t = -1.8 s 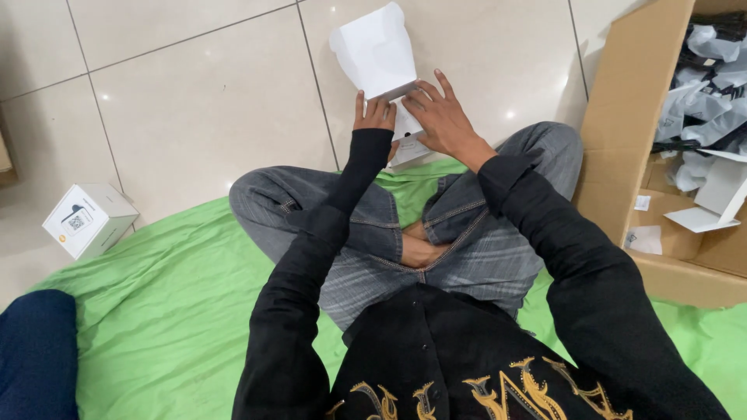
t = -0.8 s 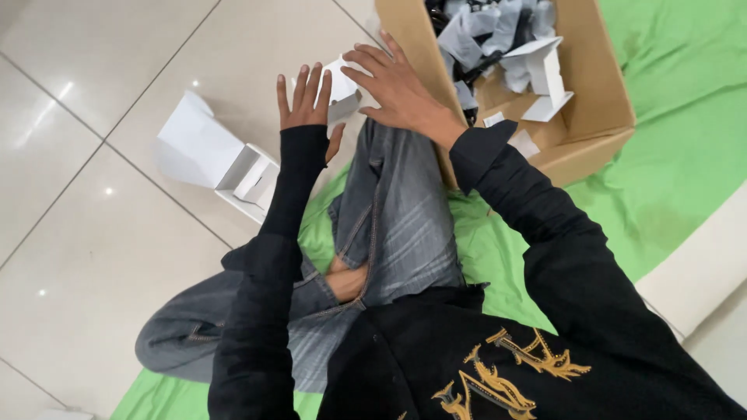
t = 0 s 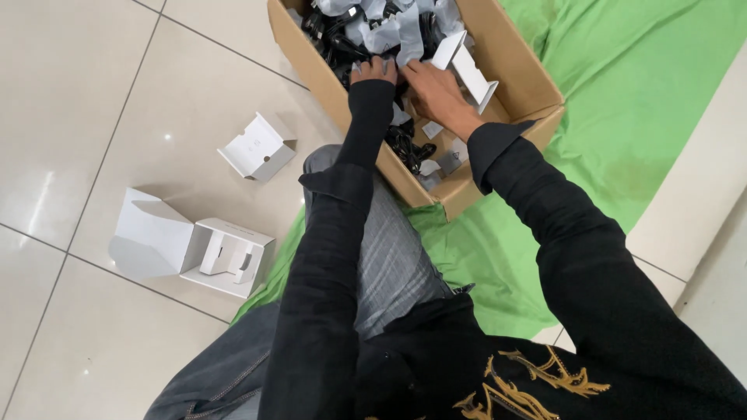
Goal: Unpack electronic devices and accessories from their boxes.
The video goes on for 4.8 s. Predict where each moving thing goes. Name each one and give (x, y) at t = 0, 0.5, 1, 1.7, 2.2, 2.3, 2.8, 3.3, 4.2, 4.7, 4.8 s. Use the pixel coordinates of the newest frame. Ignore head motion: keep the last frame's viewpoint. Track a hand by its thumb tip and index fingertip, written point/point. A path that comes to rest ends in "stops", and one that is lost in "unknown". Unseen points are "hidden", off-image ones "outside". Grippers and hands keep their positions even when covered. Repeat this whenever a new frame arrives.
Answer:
white product box with hinged lid: (222, 253) (222, 253) (222, 253) (187, 280) (187, 284) (178, 295) (101, 360) stops
coiled black cable: hidden hidden (405, 104) (150, 213) (85, 310) (84, 326) (108, 392) (89, 398) stops
small accessory in translucent wrapper: hidden hidden hidden hidden (213, 281) (208, 286) (192, 312) (195, 276) (185, 285) (189, 267) (189, 266)
left hand: (385, 79)/(387, 63) (383, 76)/(383, 67) (409, 83)/(394, 64) (223, 284)/(208, 283) (219, 277)/(213, 280) (217, 281)/(205, 284) (185, 306)/(190, 304) (185, 289)/(182, 280) (184, 299)/(170, 292) (209, 274)/(197, 261) (210, 271)/(199, 259)
right hand: (413, 93)/(405, 73) (410, 106)/(395, 88) (407, 109)/(405, 92) (223, 146)/(212, 131) (175, 217)/(163, 206) (180, 232)/(166, 222) (195, 289)/(167, 284) (202, 285)/(195, 266) (204, 295)/(207, 270) (200, 291)/(193, 267) (201, 292)/(192, 268)

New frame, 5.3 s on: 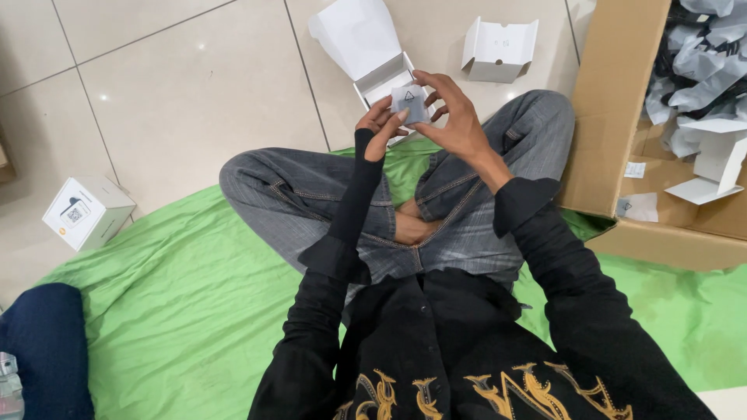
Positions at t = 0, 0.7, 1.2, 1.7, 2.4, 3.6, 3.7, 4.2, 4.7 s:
white product box with hinged lid: (384, 85) (384, 85) (395, 87) (389, 87) (388, 85) (396, 107) stops
white folded cardboard insert: (500, 49) (500, 49) (500, 49) (500, 49) (500, 49) (500, 49) (500, 49) (500, 49) (398, 81)
small accessory in translucent wrapper: (409, 104) (424, 107) (419, 109) (409, 103) (403, 93) (405, 88) (404, 85) (404, 89) hidden
left hand: (398, 115)/(395, 97) (376, 97)/(361, 55) (381, 85)/(386, 41) (405, 127)/(395, 72) (384, 96)/(390, 48) (396, 102)/(393, 52) (396, 102)/(393, 54) (400, 108)/(395, 46) (373, 108)/(355, 50)
right hand: (411, 129)/(418, 69) (424, 125)/(428, 93) (421, 130)/(423, 97) (413, 120)/(410, 87) (407, 107)/(404, 81) (431, 98)/(426, 70) (469, 76)/(474, 44) (529, 68)/(549, 13) (441, 91)/(430, 30)

